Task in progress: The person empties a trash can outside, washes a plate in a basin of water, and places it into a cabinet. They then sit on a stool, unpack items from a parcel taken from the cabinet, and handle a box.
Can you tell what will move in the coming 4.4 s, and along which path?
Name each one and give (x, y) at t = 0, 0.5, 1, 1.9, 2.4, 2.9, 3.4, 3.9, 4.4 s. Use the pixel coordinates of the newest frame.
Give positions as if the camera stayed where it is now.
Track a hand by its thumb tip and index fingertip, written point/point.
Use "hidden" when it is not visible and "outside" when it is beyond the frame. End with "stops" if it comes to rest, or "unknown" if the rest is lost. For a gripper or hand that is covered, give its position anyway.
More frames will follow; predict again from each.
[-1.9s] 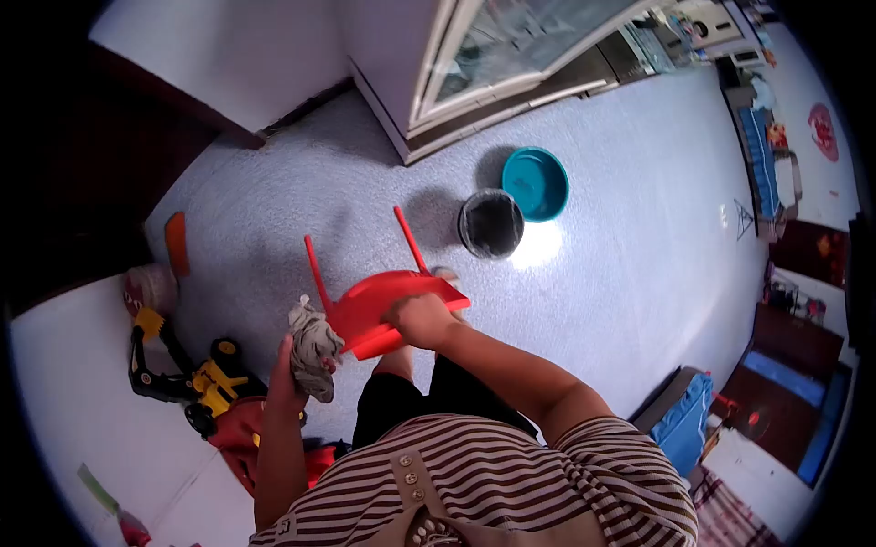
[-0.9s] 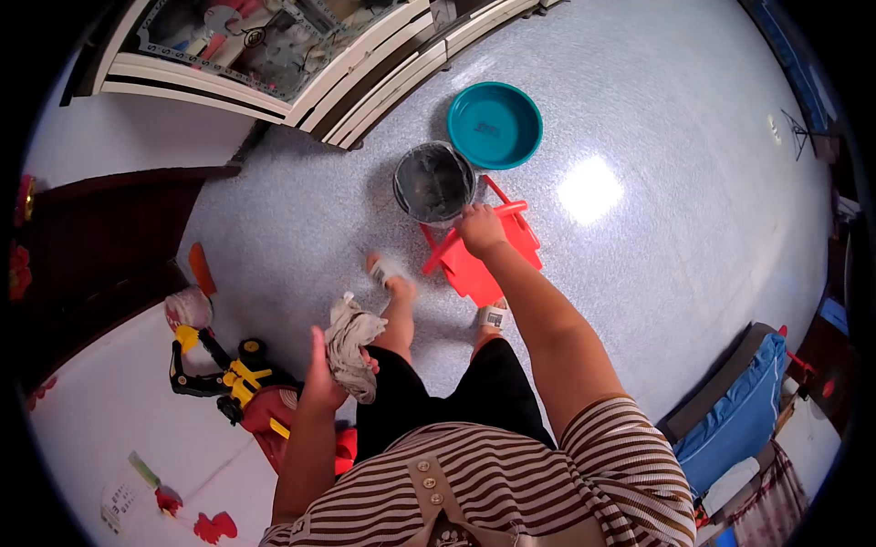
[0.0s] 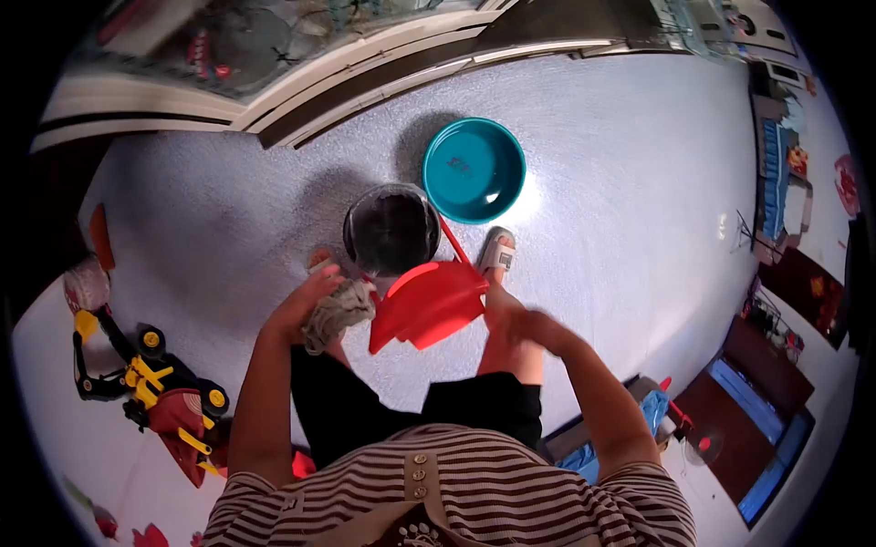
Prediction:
gray cleaning cloth: (338, 313) (345, 288) (332, 251) (360, 198) (350, 214) (213, 292) (318, 351) (252, 392) (291, 405)
black trash can with clear liner: (391, 231) (378, 245) (363, 194) (389, 162) (397, 175) stops
teal plastic basin: (474, 170) (469, 176) (477, 181) (508, 142) (518, 148) stops
patterned glass cabinet door: (219, 41) (219, 41) (219, 41) (219, 41) (219, 41) hidden outside hidden (83, 468)
left hand: (334, 279)/(347, 269) (341, 264)/(340, 264) (320, 223)/(324, 228) (348, 181)/(349, 191) (348, 195)/(345, 203) (182, 272)/(188, 251) (259, 358)/(178, 369) (192, 393)/(148, 380) (246, 400)/(226, 379)
right hand: (509, 322)/(502, 326) (460, 224)/(449, 223) (465, 229)/(459, 223) (488, 177)/(483, 169) (501, 137)/(511, 136) unknown

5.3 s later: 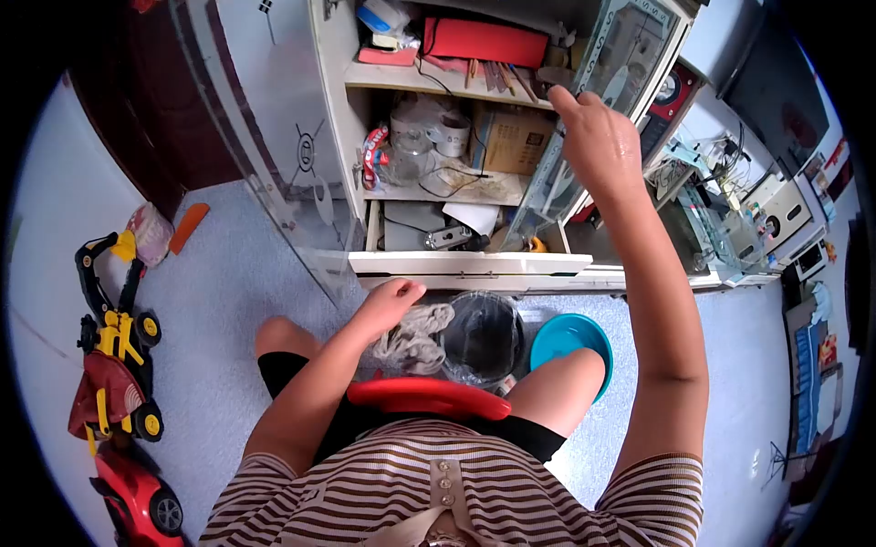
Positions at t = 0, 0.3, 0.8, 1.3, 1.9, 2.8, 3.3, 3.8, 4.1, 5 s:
gray cleaning cloth: (413, 338) (435, 303) (436, 281) (437, 247) (435, 211) (460, 294) (493, 305) (519, 253) (521, 173) (518, 181)
patterned glass cabinet door: (595, 123) (590, 140) (650, 176) (691, 182) (695, 174) stops
white cabinet drawer: (468, 263) (470, 270) (471, 273) (476, 250) (477, 226) (464, 225) stops
left hand: (423, 287)/(419, 288) (424, 253)/(439, 275) (421, 245)/(448, 255) (430, 221)/(453, 222) (420, 192)/(441, 185) (437, 275)/(440, 275) (462, 289)/(460, 277) unknown
right hand: (576, 114)/(560, 97) (580, 118)/(565, 101) (655, 173)/(644, 165) (726, 222)/(719, 209) (507, 234)/(522, 211) (479, 277)/(478, 268) (496, 303)/(502, 288) (524, 238)/(524, 232) (516, 174)/(539, 176) outside

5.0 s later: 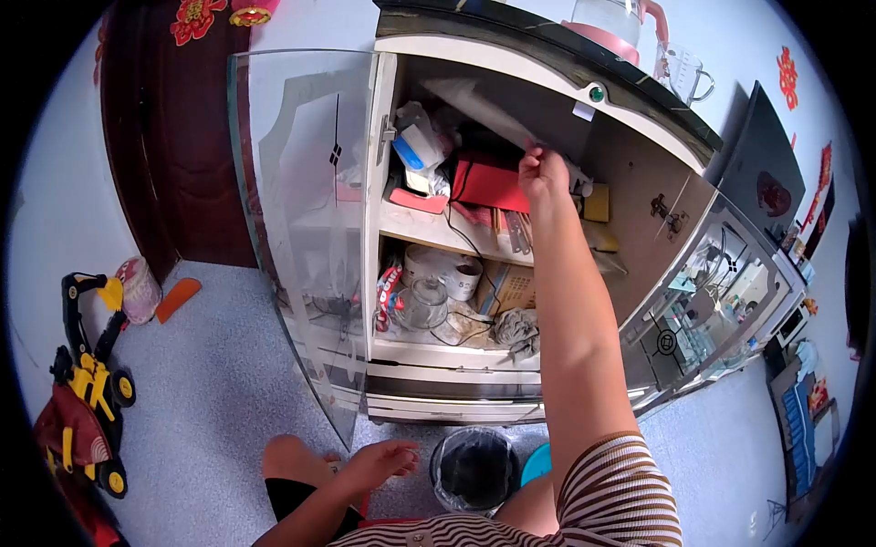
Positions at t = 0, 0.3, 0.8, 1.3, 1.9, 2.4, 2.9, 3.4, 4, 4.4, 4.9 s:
white bubble mailer: (493, 116) (517, 205) (479, 418) (511, 443) (529, 461) (555, 466) (552, 470) (552, 483) (575, 471) (574, 473) (562, 455)
bundle of green sticks: hidden hidden (454, 469) (464, 481) (451, 475) (479, 455) (501, 472) (478, 499) (504, 461) (508, 451) (495, 436)
left hand: (409, 452)/(416, 443) (421, 432)/(434, 420) (433, 432)/(425, 396) (463, 472)/(455, 453) (449, 469)/(456, 459) (439, 452)/(447, 442) (480, 471)/(490, 440) (488, 513)/(475, 479) (482, 470)/(468, 468) (520, 453)/(512, 460) (517, 451)/(512, 436)
right hand: (536, 141)/(533, 136) (587, 240)/(586, 239) (553, 417)/(534, 411) (555, 440)/(552, 427) (562, 455)/(562, 444) (596, 476)/(594, 467) (598, 476)/(591, 463) (585, 476)/(581, 463) (618, 480)/(607, 469) (618, 481)/(607, 469) (576, 479)/(584, 487)

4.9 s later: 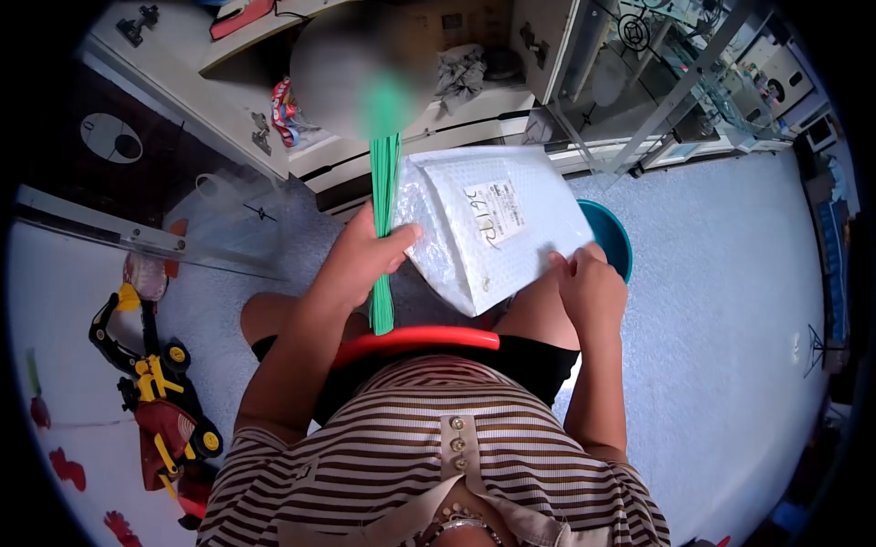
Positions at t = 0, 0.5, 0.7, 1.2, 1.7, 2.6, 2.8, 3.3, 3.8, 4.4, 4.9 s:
white bubble mailer: (493, 222) (447, 220) (470, 215) (508, 198) (458, 225) (736, 267) (699, 211) (646, 109) stops
bundle of green sticks: (383, 212) (392, 210) (423, 197) (477, 217) (402, 197) (416, 200) (421, 204) (420, 169) (719, 218) (649, 80) (592, 86)
left hand: (422, 226)/(417, 205) (413, 232)/(412, 206) (416, 235)/(418, 205) (442, 245)/(445, 187) (430, 227)/(435, 221) (437, 190)/(455, 187) (439, 196)/(452, 193) (440, 155)/(456, 151) (586, 193)/(580, 139) (423, 201)/(434, 197) (427, 189)/(438, 185)
right hand: (553, 256)/(571, 267) (476, 277)/(482, 260) (510, 251)/(518, 229) (540, 231)/(556, 229) (467, 310)/(502, 219) (741, 300)/(742, 296) (714, 232)/(716, 230) (648, 187)/(645, 184) (644, 245)/(644, 231) (645, 97)/(644, 102) (674, 204)/(671, 200)

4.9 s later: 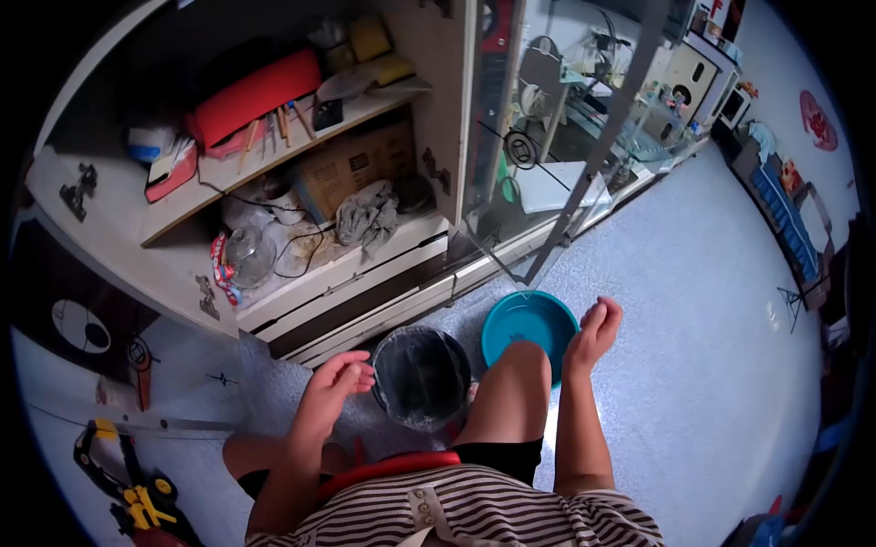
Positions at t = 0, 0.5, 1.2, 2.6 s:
red rectangular box: (255, 97) (255, 97) (262, 100) (327, 394)
left hand: (357, 363)/(367, 354) (314, 392)/(321, 376) (293, 403)/(299, 389) (261, 435)/(304, 413)
right hand: (599, 303)/(596, 299) (270, 151)/(256, 135) (219, 135)/(188, 101) (354, 451)/(329, 446)

